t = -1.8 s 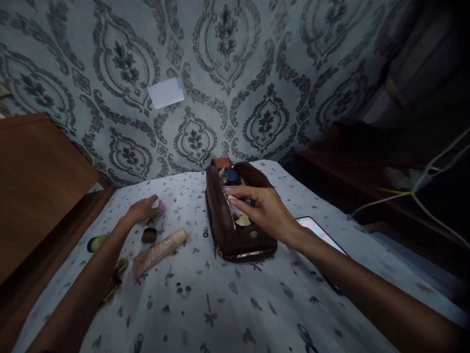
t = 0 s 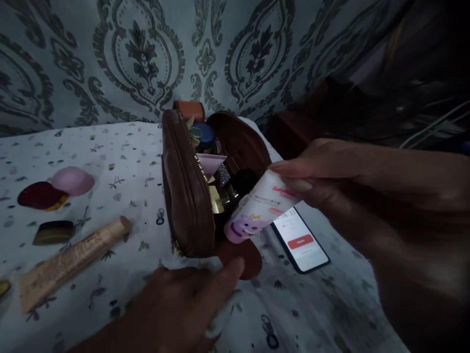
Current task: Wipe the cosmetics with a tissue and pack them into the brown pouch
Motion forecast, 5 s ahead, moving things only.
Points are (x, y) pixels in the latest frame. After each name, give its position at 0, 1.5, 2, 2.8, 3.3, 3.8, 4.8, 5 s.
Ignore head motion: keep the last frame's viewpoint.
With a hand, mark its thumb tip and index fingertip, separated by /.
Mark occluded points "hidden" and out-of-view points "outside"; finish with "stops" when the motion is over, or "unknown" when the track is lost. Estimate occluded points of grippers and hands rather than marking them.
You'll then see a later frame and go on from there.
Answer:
pink and white cosmetic tube: (263, 206) (246, 221) (241, 222) (230, 234) (229, 238) (227, 236) (223, 232) (223, 232)
white tissue: (220, 320) (209, 289) (209, 271) hidden hidden (146, 309) (45, 190) (85, 343)
brown zippered pouch: (214, 188) (211, 189) (211, 189) (208, 189) (207, 192) (206, 200) stops
left hand: (209, 307)/(242, 256) (197, 285)/(226, 240) (192, 263)/(206, 268) (211, 278)/(209, 277) (188, 272)/(211, 235) (152, 310)/(164, 281) (58, 193)/(69, 175) outside/(118, 292)
right hand: (296, 172)/(267, 169) (254, 214)/(237, 215) (242, 197)/(228, 209) (230, 212)/(215, 218) (230, 220)/(218, 211) (224, 223)/(225, 215) (76, 320)/(93, 280) (112, 279)/(98, 289)

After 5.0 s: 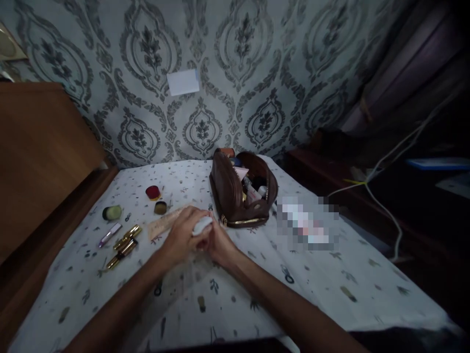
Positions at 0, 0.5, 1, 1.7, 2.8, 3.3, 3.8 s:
round pink jar: hidden (200, 239) (200, 220) (201, 230) (186, 242) (203, 237) (196, 243)
white tissue: (201, 226) (189, 245) (195, 241) (192, 230) (178, 236) (197, 228) (189, 245)
left hand: (208, 224)/(210, 214) (188, 214)/(202, 217) (196, 230)/(190, 210) (192, 230)/(195, 215) (177, 219)/(182, 221) (196, 230)/(204, 226) (195, 225)/(202, 230)
right hand: (208, 208)/(196, 221) (201, 221)/(190, 226) (195, 233)/(199, 213) (195, 241)/(199, 212) (194, 246)/(187, 221) (192, 246)/(194, 231) (187, 259)/(189, 236)

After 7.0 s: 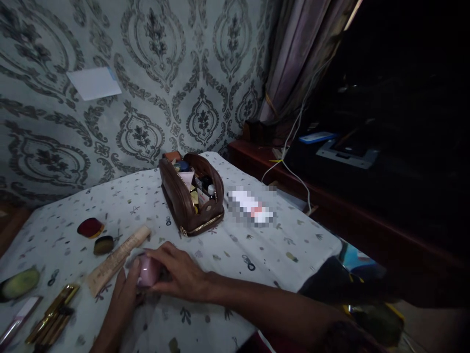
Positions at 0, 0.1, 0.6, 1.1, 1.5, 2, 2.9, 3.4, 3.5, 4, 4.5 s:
round pink jar: (148, 271) (149, 271) (151, 262) (152, 263) (156, 263) (163, 258) (163, 236) (214, 193) (222, 186) (225, 167) (192, 165)
white tissue: (134, 262) (135, 266) (138, 277) (137, 263) (144, 264) (145, 260) (145, 257) (183, 215) (186, 196) hidden hidden
left hand: (149, 272)/(141, 253) (146, 266)/(142, 253) (131, 253)/(147, 264) (149, 263)/(149, 249) (158, 268)/(151, 246) (150, 266)/(154, 252) (142, 265)/(148, 264) (189, 205)/(182, 216) (189, 191)/(186, 197) (186, 176)/(189, 178) (180, 177)/(188, 181)
right hand: (146, 297)/(143, 254) (147, 293)/(142, 256) (143, 283)/(148, 248) (152, 274)/(149, 250) (154, 276)/(146, 250) (153, 271)/(153, 248) (153, 256)/(160, 223) (210, 202)/(211, 181) (218, 192)/(220, 175) (221, 172)/(223, 160) (192, 175)/(194, 163)

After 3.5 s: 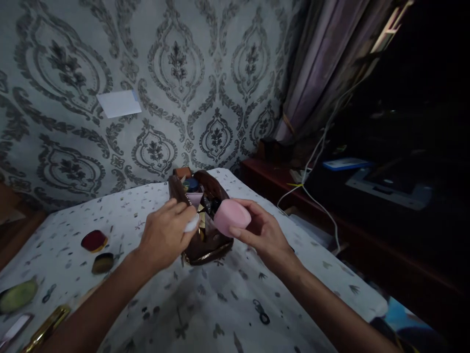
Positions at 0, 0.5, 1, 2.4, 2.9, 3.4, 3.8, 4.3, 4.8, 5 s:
round pink jar: (232, 218) (236, 194) (201, 185) hidden hidden hidden hidden hidden hidden hidden
red and gold jar: (95, 241) (95, 241) (95, 241) (95, 241) (95, 241) (95, 241) (95, 241) (92, 241) (87, 244) (133, 278)
white tissue: (192, 223) hidden hidden (186, 196) (133, 236) (91, 300) (57, 341) (80, 233) (66, 248) (111, 292)
left hand: (195, 217)/(191, 223) (194, 197)/(197, 199) (187, 199)/(195, 202) (183, 191)/(193, 193) (132, 222)/(142, 224) (91, 281)/(102, 277) (59, 315)/(78, 303) (85, 232)/(87, 227) (88, 236)/(90, 236) (128, 279)/(128, 264)
right hand: (227, 226)/(230, 203) (232, 201)/(235, 186) (200, 196)/(204, 182) (202, 210)/(197, 197) (204, 207)/(197, 197) (208, 190)/(197, 193) (183, 241)/(172, 244) (127, 341)/(118, 352) (132, 317)/(130, 309) (147, 292)/(135, 293)

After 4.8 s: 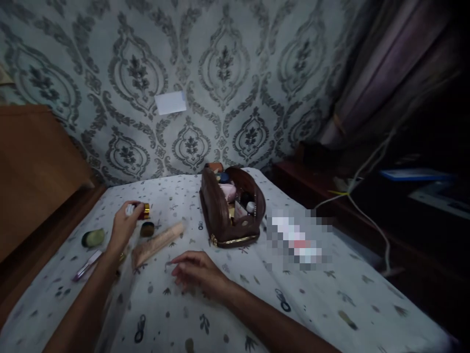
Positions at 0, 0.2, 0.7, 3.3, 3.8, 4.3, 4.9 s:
red and gold jar: (142, 211) (176, 241) (182, 260) (186, 255) (185, 264) (184, 269) (185, 261)
white tissue: (130, 210) (163, 245) (173, 268) hidden (174, 263) (171, 255) (165, 263)
left hand: (145, 204)/(144, 206) (175, 239)/(173, 229) (180, 263)/(185, 251) unknown
right hand: (177, 265)/(172, 263) (190, 250)/(177, 252) (187, 256)/(177, 267) (175, 271)/(184, 248) (179, 277)/(178, 254) (175, 284)/(175, 255) (180, 278)/(178, 252)

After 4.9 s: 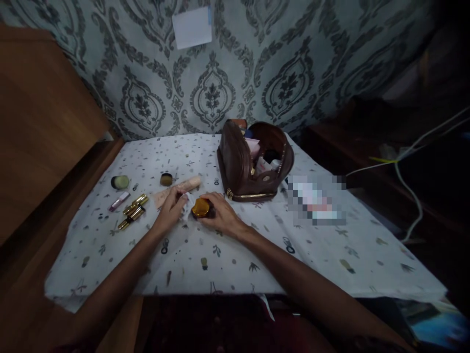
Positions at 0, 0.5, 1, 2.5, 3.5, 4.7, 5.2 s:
white tissue: (186, 206) (187, 207) (197, 211) (197, 213) (202, 216) (194, 214) (202, 216)
left hand: (187, 194)/(187, 195) (188, 202)/(193, 197) (196, 208)/(204, 207) (197, 214)/(202, 210) (200, 219)/(207, 213) (193, 213)/(199, 208) (203, 220)/(210, 214)

